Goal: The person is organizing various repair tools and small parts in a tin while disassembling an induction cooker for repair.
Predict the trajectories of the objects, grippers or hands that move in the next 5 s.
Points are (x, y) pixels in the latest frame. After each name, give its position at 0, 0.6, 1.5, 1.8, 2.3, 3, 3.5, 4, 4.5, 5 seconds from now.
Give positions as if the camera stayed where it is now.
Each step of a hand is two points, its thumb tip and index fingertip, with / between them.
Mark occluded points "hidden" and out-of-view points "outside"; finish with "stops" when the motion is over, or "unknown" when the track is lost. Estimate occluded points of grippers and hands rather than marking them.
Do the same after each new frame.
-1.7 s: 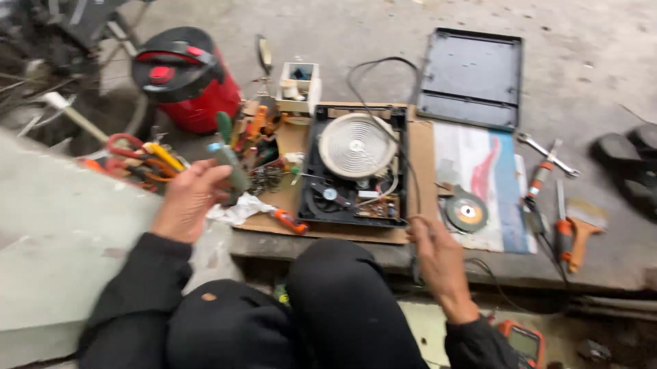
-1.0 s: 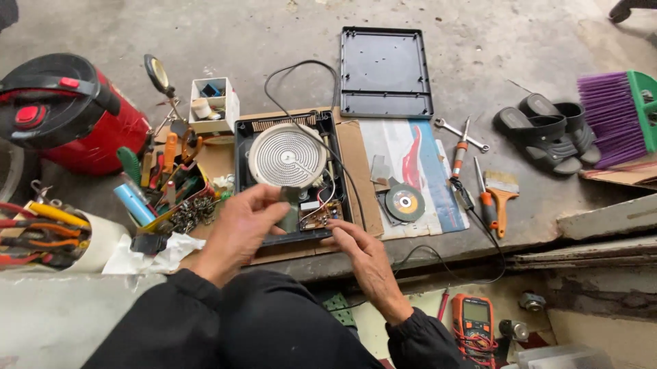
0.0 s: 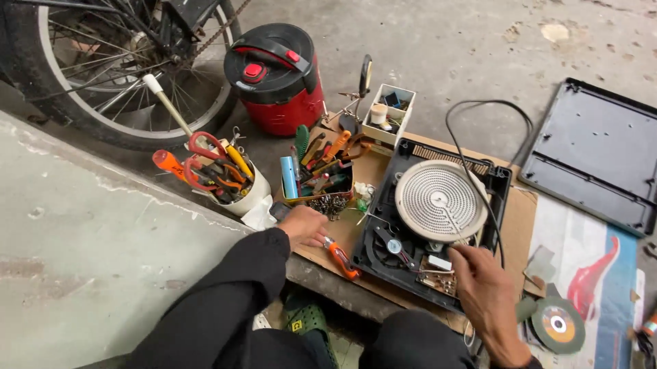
orange-handled knife: (338, 146) (342, 142) (340, 126) (392, 119) (371, 132) (366, 142) (370, 134) hidden hidden hidden
green-handled tool: (302, 141) (302, 141) (302, 141) (314, 141) (299, 114) (332, 126) (339, 119) (295, 109) stops
red-handled cutters: hidden hidden hidden hidden (302, 121) (330, 128) (338, 131) (332, 139) stops
left hand: (324, 219)/(325, 225) (335, 173)/(324, 161) (331, 156)/(300, 118) (326, 156)/(310, 134) (317, 115)/(297, 97) (323, 90)/(312, 110) (311, 77)/(298, 97) (309, 179)/(278, 158) (295, 178)/(282, 163) (337, 178)/(335, 169)
right hand: (456, 258)/(458, 250) (347, 131)/(359, 129) (340, 123)/(342, 128) (411, 112)/(412, 120) (395, 127)/(394, 135) (380, 139)/(387, 156) (382, 132)/(387, 136) (333, 183)/(332, 170) (362, 151)/(363, 148) (366, 146)/(369, 137)

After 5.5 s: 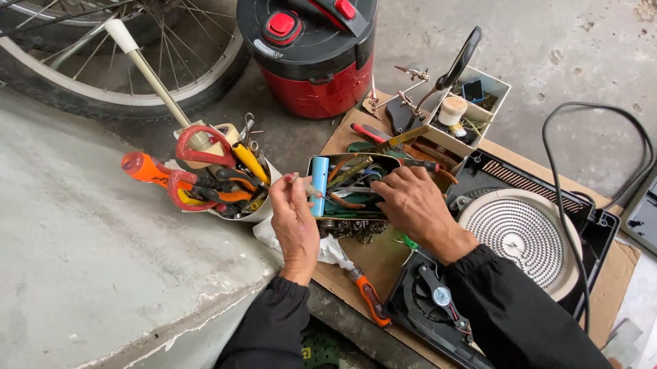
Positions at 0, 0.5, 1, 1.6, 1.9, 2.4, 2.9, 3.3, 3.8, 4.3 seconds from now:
yellow metal tool tin: (354, 188) (354, 188) (354, 188) (354, 188) (357, 189) (375, 164) (461, 184) (552, 262) outside outside
clear tester screwdriver: (308, 189) (308, 194) (319, 178) (306, 193) (301, 200) stops
metal tweezers: (355, 191) (368, 185) (399, 144) (396, 154) stops
crumpled white tissue: (328, 249) (328, 249) (328, 249) (328, 249) (300, 238) (302, 247) (308, 254) stops
light blue block: (319, 186) (319, 186) (319, 186) (319, 186) (319, 186) (323, 154) (426, 157) (604, 297) outside outside
flat green blade case: hidden (361, 210) (361, 210) (361, 210) (361, 210) (365, 199) (441, 241) (434, 312) outside outside
translucent yellow screwdriver: (351, 171) (351, 171) (351, 171) (351, 171) (351, 171) (370, 146) (493, 176) (656, 316) outside outside
orange-handled pliers: hidden hidden (341, 164) (341, 164) (341, 164) (358, 132) (486, 144) outside outside outside
tape roll with green core: hidden hidden (378, 177) (378, 177) (378, 177) (401, 164) (519, 218) outside outside outside
left hand: (298, 180)/(296, 176) (279, 181)/(279, 179) (287, 168)/(288, 168) (325, 201)/(320, 186) (326, 253)/(327, 244) (330, 285)/(343, 281) (379, 264)/(387, 240) outside/(382, 363) outside outside
right hand: (381, 203)/(375, 185) (396, 184)/(392, 181) (433, 157)/(431, 144) (404, 193)/(408, 188) (403, 195)/(402, 205) (424, 193)/(412, 197) (541, 279)/(525, 267) outside outside outside

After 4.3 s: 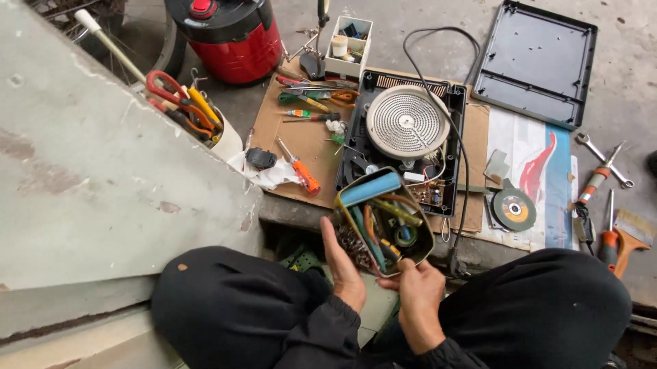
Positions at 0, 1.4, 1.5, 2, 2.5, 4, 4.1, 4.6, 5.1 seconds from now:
yellow metal tool tin: (384, 223) (359, 204) (359, 201) (360, 198) (352, 210) (358, 188) (358, 188) (357, 188) (360, 198)
light blue block: (371, 189) (340, 182) (340, 181) (341, 181) (328, 186) (470, 212) stops
flat green blade case: (361, 231) (345, 224) (345, 221) (347, 218) (344, 218) (335, 194) (335, 193) (352, 213) (430, 225)
translucent yellow screwdriver: (396, 212) (367, 197) (366, 195) (369, 193) hidden (363, 185) (364, 185) (363, 183) (359, 191)
orange-handled pliers: (398, 200) (367, 193) (366, 193) (367, 193) hidden (366, 193) (365, 191) (369, 192) (366, 198)
black-and-yellow screwdriver: (390, 249) (367, 228) (366, 226) hidden hidden hidden hidden hidden (366, 223)
tape roll with green core: (406, 235) (379, 216) (378, 215) (380, 212) hidden hidden hidden hidden (379, 211)
left hand: (320, 227)/(333, 214) (323, 199)/(322, 202) (322, 198)/(324, 199) (322, 194)/(327, 196) (324, 182)/(313, 199) (325, 171)/(312, 191) (323, 176)/(318, 191) (322, 177)/(316, 193) (322, 190)/(322, 197)
right hand: (403, 265)/(395, 261) (398, 243)/(396, 236) (391, 238)/(388, 231) (369, 223)/(370, 213) (346, 177)/(341, 171) (346, 220)/(352, 220) (349, 219)/(352, 220) (361, 210)/(354, 217) (438, 224)/(434, 228)

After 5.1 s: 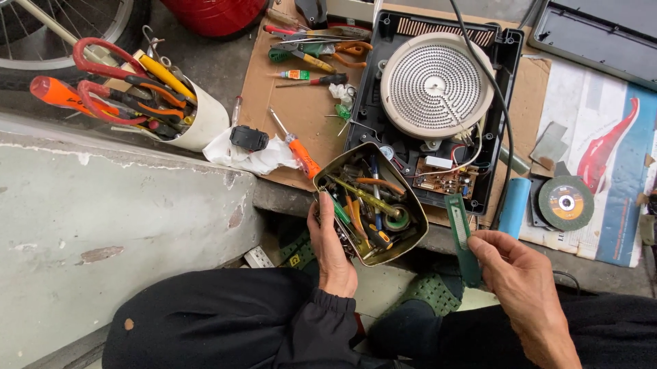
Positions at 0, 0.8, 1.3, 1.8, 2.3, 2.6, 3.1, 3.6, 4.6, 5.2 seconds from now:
yellow metal tool tin: (371, 204) (366, 197) (356, 197) (365, 206) (356, 195) (351, 190) (360, 197) stops
flat green blade case: (463, 239) (447, 240) stops
translucent yellow screwdriver: (370, 198) (362, 192) (351, 181) (370, 129) (288, 4) (294, 21) hidden hidden hidden hidden
orange-handled pliers: (381, 184) (375, 177) (370, 170) (363, 160) (328, 39) (320, 61) stops
black-and-yellow screwdriver: (379, 237) hidden hidden (372, 239) (361, 224) (356, 216) (365, 224) hidden hidden (368, 221)
blue-and-white pen: (376, 193) (376, 177) (368, 191) (360, 205) (351, 187) (346, 178) (360, 189) (355, 188) (359, 186) (378, 183)
tape roll with green core: (396, 218) hidden hidden (390, 218) (378, 205) (371, 198) (385, 210) hidden hidden hidden
left hand: (320, 201)/(324, 197) (329, 181)/(315, 195) (321, 186)/(308, 199) (314, 199)/(312, 205) unknown
right hand: (474, 242)/(467, 242) (381, 213)/(384, 193) (379, 189)/(382, 185) (388, 156)/(390, 140) (323, 66)/(324, 58) (360, 178)/(361, 172) (372, 237)/(382, 236) (372, 225)/(374, 221) (374, 210)/(368, 212) (379, 199)/(380, 203)

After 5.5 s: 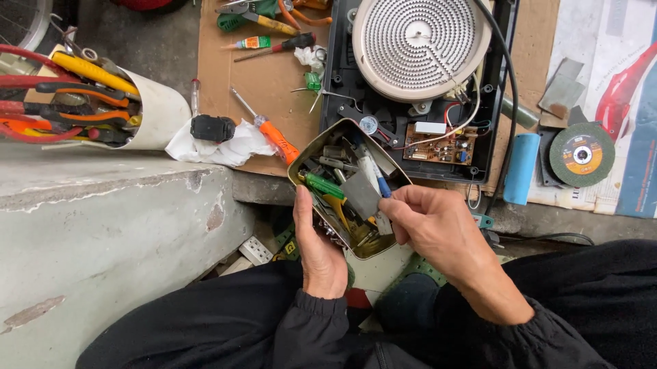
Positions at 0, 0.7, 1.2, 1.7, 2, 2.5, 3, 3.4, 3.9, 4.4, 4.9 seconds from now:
blue-and-white pen: (376, 172) (372, 185) (340, 183) (335, 179) (335, 182) (332, 183) (334, 183) (329, 173) (328, 184) stops
grey strip and measuring tape piece: (363, 195) (370, 203) (380, 196) (361, 208) (317, 239) (310, 251) (335, 226) (342, 212) (316, 223) (314, 223) hidden
left hand: (298, 175)/(300, 173) (299, 203)/(321, 185) (298, 205)/(320, 184) (295, 207)/(318, 187) (292, 209)/(318, 190) (290, 207)/(315, 191) (288, 207)/(314, 193) (289, 206)/(315, 191) (287, 207)/(316, 197) (285, 212)/(316, 194) (315, 219)/(289, 196)
right hand: (389, 207)/(385, 227) (388, 236)/(386, 241) (395, 229)/(393, 228) (374, 242)/(379, 236) (337, 266)/(344, 245) (334, 273)/(346, 268) (348, 261)/(356, 255) (352, 241)/(353, 231) (333, 233)/(338, 233) (335, 248)/(330, 232) (335, 243)/(327, 233)

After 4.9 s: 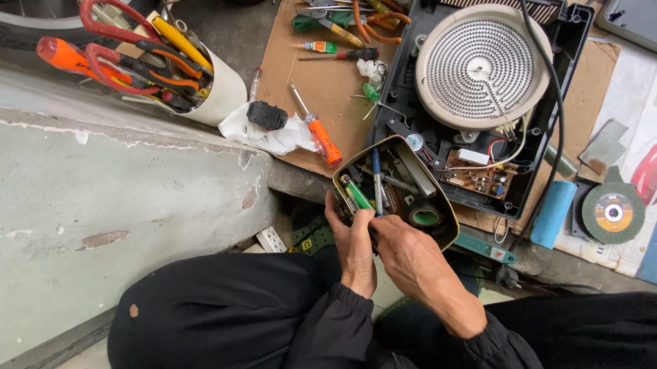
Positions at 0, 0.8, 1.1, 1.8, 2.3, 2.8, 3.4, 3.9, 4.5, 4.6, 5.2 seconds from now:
black-and-yellow screwdriver: hidden (395, 219) (397, 210) (405, 185) (465, 230) (452, 258) (442, 219) (494, 247) (475, 245) (479, 244) (493, 253)
blue-and-white pen: (378, 181) (415, 173) (405, 183) (410, 159) (408, 173) (407, 176) (405, 166) (416, 184) (414, 186) (412, 182) (410, 180)
tape roll with green core: (425, 216) (432, 209) (435, 207) (423, 215) (415, 220) (415, 225) (392, 202) (381, 167) (376, 169) (372, 166) (370, 168)
right hand: (379, 239)/(371, 230) (416, 215)/(408, 194) (411, 227)/(402, 216) (422, 199)/(417, 173) (461, 242)/(466, 214) (439, 267)/(450, 245) (430, 224)/(437, 201) (484, 247)/(501, 238) (457, 238)/(467, 232) (464, 240)/(471, 233) (490, 254)/(491, 240)

